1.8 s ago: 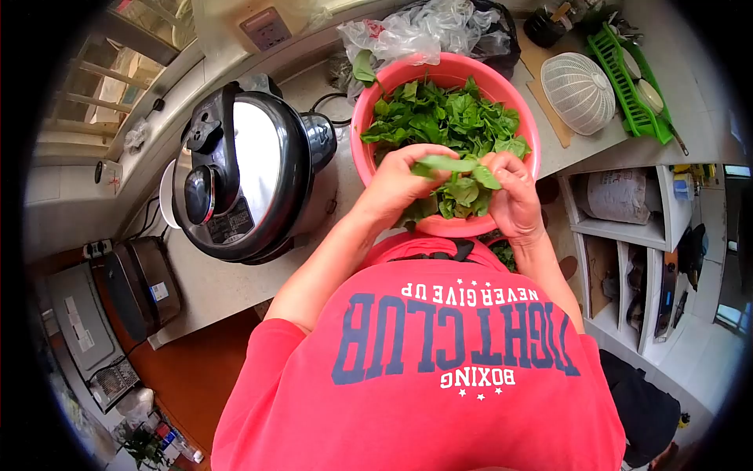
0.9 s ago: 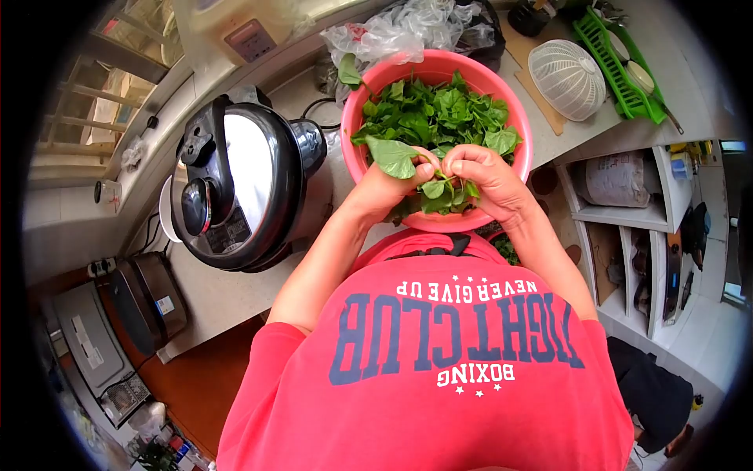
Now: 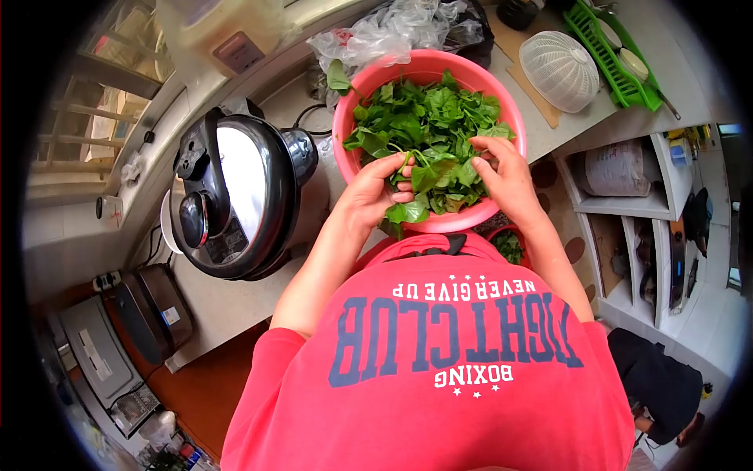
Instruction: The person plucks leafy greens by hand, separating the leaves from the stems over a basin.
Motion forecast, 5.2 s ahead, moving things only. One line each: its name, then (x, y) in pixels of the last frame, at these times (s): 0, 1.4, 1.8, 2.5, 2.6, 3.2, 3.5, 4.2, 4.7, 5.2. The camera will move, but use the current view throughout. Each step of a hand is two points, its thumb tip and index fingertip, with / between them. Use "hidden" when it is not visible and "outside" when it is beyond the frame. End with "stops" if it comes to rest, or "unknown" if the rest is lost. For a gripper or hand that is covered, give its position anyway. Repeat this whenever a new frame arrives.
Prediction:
bunch of green stems with broad leaves: (406, 188) (444, 174) (374, 138) (353, 164) (364, 171) (411, 185) (409, 189) (413, 194) stops
left hand: (403, 157)/(407, 162) (429, 152)/(437, 139) (334, 102)/(347, 86) (312, 111)/(325, 103) (343, 113)/(351, 110) (430, 135)/(432, 127) (427, 142)/(423, 134) (425, 150)/(420, 140) (424, 148)/(420, 141) (431, 158)/(426, 149)
right hand: (479, 156)/(476, 145) (451, 149)/(445, 145) (422, 152)/(419, 147) (434, 138)/(431, 142) (460, 117)/(454, 128) (484, 119)/(480, 138) (478, 126)/(473, 136) (448, 170)/(446, 166) (442, 164)/(443, 171) (458, 154)/(458, 160)

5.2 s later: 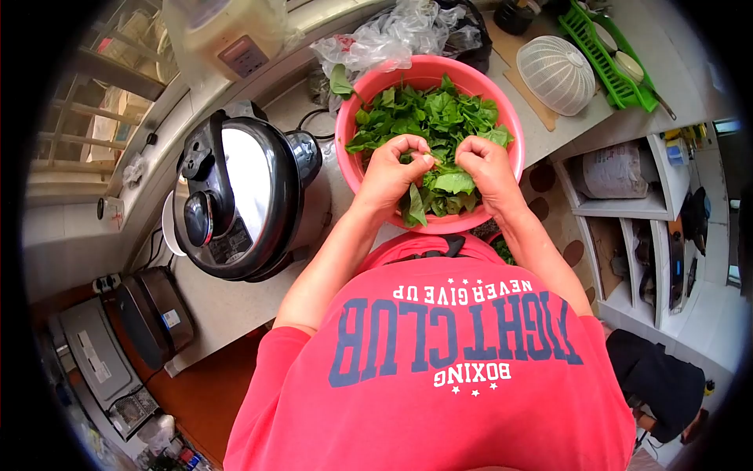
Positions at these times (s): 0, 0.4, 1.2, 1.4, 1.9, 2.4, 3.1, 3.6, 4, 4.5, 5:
bunch of green stems with broad leaves: (414, 200) (415, 199) (416, 186) (384, 170) (328, 167) (342, 175) (408, 201) (405, 201) (405, 203) (385, 218) (444, 206)
left hand: (432, 160)/(427, 151) (434, 158)/(428, 152) (419, 140)/(415, 132) (367, 124)/(368, 116) (268, 112)/(279, 112) (283, 126)/(294, 129) (427, 151)/(422, 140) (414, 145)/(417, 144) (415, 147)/(421, 151) (418, 165)/(412, 173) (409, 125)/(424, 138)
right hand: (458, 157)/(458, 162) (458, 161)/(460, 157) (457, 149)/(455, 151) (476, 166)/(476, 161) (409, 180)/(407, 175) (427, 162)/(424, 157) (467, 137)/(457, 128) (469, 148)/(467, 144) (465, 151)/(460, 150) (465, 171)/(463, 168) (481, 169)/(476, 169)

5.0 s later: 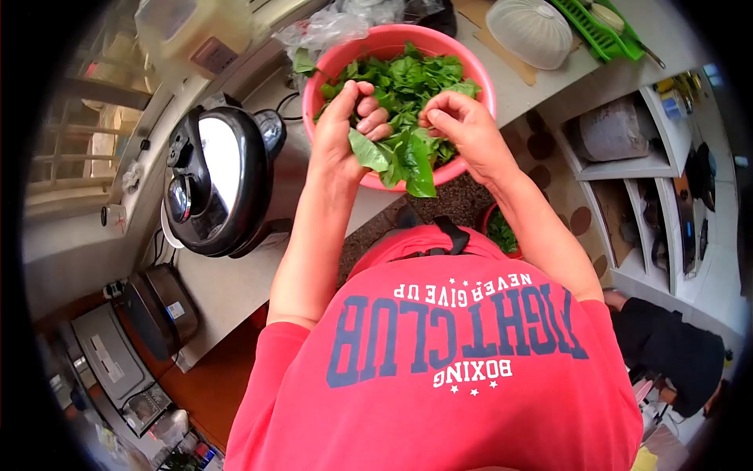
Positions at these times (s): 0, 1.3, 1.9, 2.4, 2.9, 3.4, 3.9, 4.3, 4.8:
bunch of green stems with broad leaves: (395, 153) (574, 260) (549, 260) hidden hidden hidden hidden hidden hidden
left hand: (349, 81)/(363, 89) (573, 249)/(579, 254) (552, 247)/(554, 249) (516, 247)/(517, 248) (521, 252)/(523, 251) (484, 252)/(484, 246) (398, 191)/(397, 182) (373, 116)/(371, 88) (348, 90)/(344, 83)
right hand: (430, 112)/(426, 114) (569, 260)/(574, 254) (555, 253)/(553, 252) (544, 237)/(541, 240) (547, 237)/(546, 242) (545, 237)/(546, 233) (555, 220)/(554, 218) (549, 146)/(546, 141) (424, 120)/(418, 119)

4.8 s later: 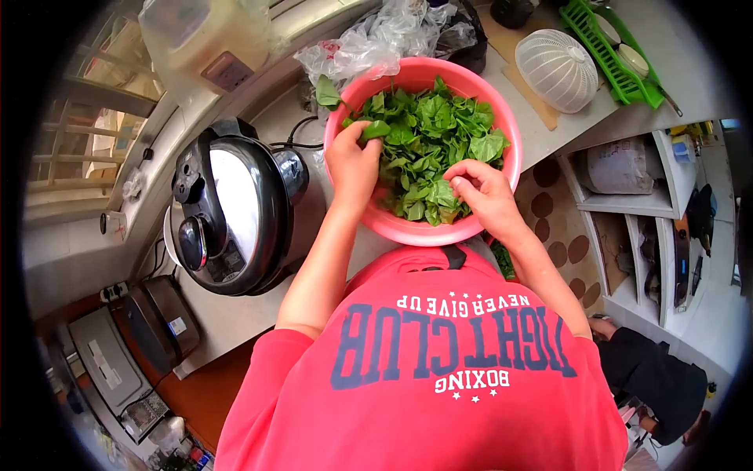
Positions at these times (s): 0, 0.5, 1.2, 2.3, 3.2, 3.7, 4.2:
bunch of green stems with small leaves: (374, 131) (373, 143) (409, 167) (410, 182) (386, 195) (399, 199) (378, 185)
left hand: (377, 135)/(373, 125) (374, 146)/(371, 134) (395, 162)/(397, 155) (398, 162)/(402, 162) (384, 166)/(386, 171) (398, 173)/(400, 177) (361, 163)/(369, 165)
right hand: (455, 181)/(449, 178) (433, 142)/(427, 147) (436, 169)/(436, 159) (429, 176)/(427, 176) (454, 175)/(450, 178) (431, 202)/(434, 202) (446, 170)/(447, 170)

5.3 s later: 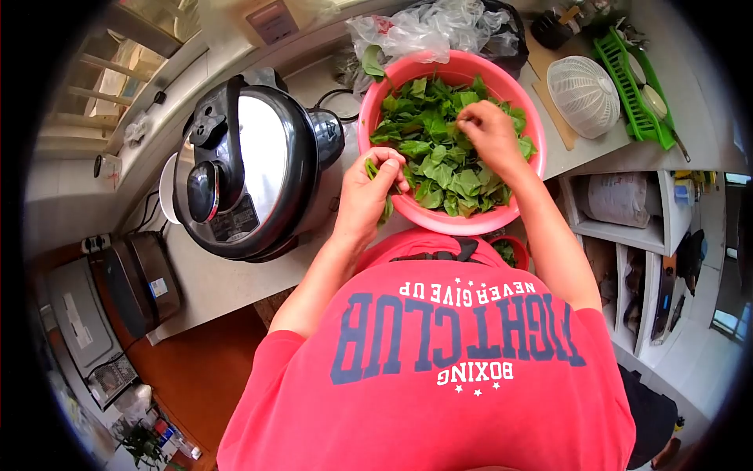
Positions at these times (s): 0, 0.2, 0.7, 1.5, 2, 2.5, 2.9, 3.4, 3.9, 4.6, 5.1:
bunch of green stems with small leaves: (378, 186) (383, 176) (440, 164) (418, 177) (418, 177) (429, 177) (430, 174) (410, 170) (436, 182) (446, 182) (445, 183)
left hand: (397, 160)/(402, 160) (401, 153)/(405, 152) (456, 160)/(458, 145) (442, 158)/(446, 154) (441, 154)/(445, 155) (455, 168)/(451, 166) (456, 162)/(455, 157) (416, 135)/(419, 135) (467, 168)/(470, 168) (476, 177)/(472, 173) (472, 169)/(471, 168)
right hand: (464, 124)/(463, 118) (495, 120)/(492, 117) (487, 165)/(477, 155) (459, 171)/(462, 165) (463, 166)/(461, 168) (463, 164)/(461, 167) (464, 165)/(466, 171) (514, 144)/(510, 141) (511, 146)/(501, 143) (487, 153)/(482, 151) (497, 152)/(493, 149)

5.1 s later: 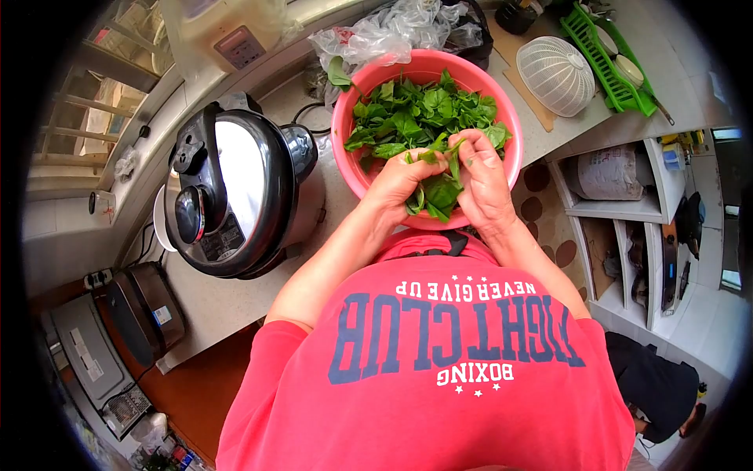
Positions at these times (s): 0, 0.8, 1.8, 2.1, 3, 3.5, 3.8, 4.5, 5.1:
bunch of green stems with small leaves: (419, 179) (361, 192) (352, 210) (367, 199) (393, 190) (405, 197) stops
left hand: (443, 161)/(442, 160) (377, 166)/(385, 166) (364, 183)/(371, 185) (384, 176)/(389, 173) (411, 165)/(406, 158) (414, 168)/(420, 153) (418, 175)/(425, 163) (420, 167)/(420, 159) (409, 154)/(410, 161)
right hand: (465, 140)/(460, 138) (440, 153)/(440, 147) (418, 158)/(418, 156) (463, 148)/(454, 142) (455, 179)/(457, 172) (468, 162)/(468, 153) (466, 147)/(471, 139) (477, 137)/(473, 131) (470, 157)/(467, 148)

